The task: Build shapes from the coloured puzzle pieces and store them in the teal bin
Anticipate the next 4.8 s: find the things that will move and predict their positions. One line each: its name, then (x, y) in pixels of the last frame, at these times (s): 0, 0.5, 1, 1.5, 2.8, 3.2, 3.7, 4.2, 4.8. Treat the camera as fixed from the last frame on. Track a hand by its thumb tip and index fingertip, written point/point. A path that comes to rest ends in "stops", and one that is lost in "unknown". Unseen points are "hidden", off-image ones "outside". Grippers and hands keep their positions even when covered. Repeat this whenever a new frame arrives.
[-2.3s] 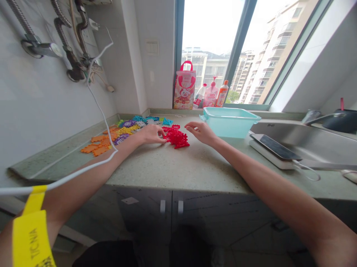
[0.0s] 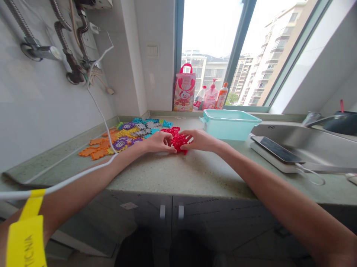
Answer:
left hand: (177, 153)/(170, 145) (178, 151)/(175, 144) (177, 149)/(174, 141) (182, 148)/(177, 139) (177, 150)/(177, 140) (176, 150)/(175, 147) (174, 151)/(173, 149) (178, 152)/(177, 145) (179, 151)/(179, 147)
right hand: (182, 148)/(177, 137) (179, 151)/(175, 133) (180, 150)/(174, 135) (178, 152)/(174, 141) (185, 150)/(184, 147) (185, 152)/(184, 147) (186, 154)/(183, 146) (186, 153)/(182, 143) (182, 153)/(182, 147)

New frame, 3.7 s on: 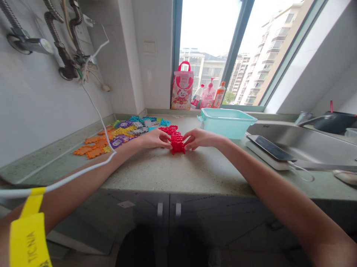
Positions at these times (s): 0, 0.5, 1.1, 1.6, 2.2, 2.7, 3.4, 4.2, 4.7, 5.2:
left hand: (172, 149)/(171, 147) (176, 151)/(174, 143) (177, 150)/(177, 145) (178, 150)/(178, 146) (177, 151)/(174, 149) (177, 149)/(174, 148) (176, 152)/(174, 149) (172, 152)/(169, 148) (175, 154)/(172, 145) (172, 147)/(174, 127)
right hand: (184, 152)/(181, 145) (183, 151)/(180, 142) (179, 152)/(180, 145) (179, 151)/(180, 146) (182, 154)/(180, 148) (179, 151)/(180, 147) (178, 151)/(181, 148) (182, 150)/(186, 150) (178, 151)/(179, 145) (177, 145)/(178, 141)

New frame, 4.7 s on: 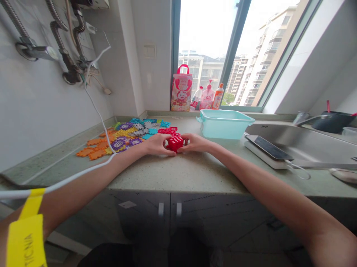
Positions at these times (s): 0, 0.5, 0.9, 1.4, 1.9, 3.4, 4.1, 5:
stack of red puzzle pieces: (176, 143) (177, 139) (189, 118) (219, 107) (217, 128) hidden hidden hidden
red puzzle piece: hidden hidden (176, 138) (176, 138) (176, 138) (184, 138) (194, 128) (223, 107)
red puzzle piece: hidden hidden hidden hidden hidden (169, 142) (176, 141) (178, 145)
left hand: (175, 154)/(172, 146) (172, 148)/(174, 128) (173, 145)/(173, 129) (173, 148)/(175, 133) (173, 149)/(175, 135) (168, 141)/(170, 135) (183, 139)/(179, 126) (183, 143)/(181, 137)
right hand: (177, 151)/(178, 146) (177, 146)/(177, 142) (187, 125)/(191, 122) (215, 111)/(223, 107) (215, 116)/(224, 112) (180, 144)/(181, 137) (185, 131)/(189, 128) (216, 106)/(220, 105)

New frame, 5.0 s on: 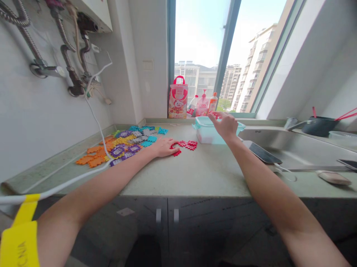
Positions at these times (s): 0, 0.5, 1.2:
red puzzle piece: (191, 145) (191, 145) (184, 145)
left hand: (180, 149)/(179, 143) (179, 148)/(179, 143) (170, 153)/(169, 144)
right hand: (210, 114)/(214, 113) (186, 134)/(183, 130) (182, 149)/(179, 146)

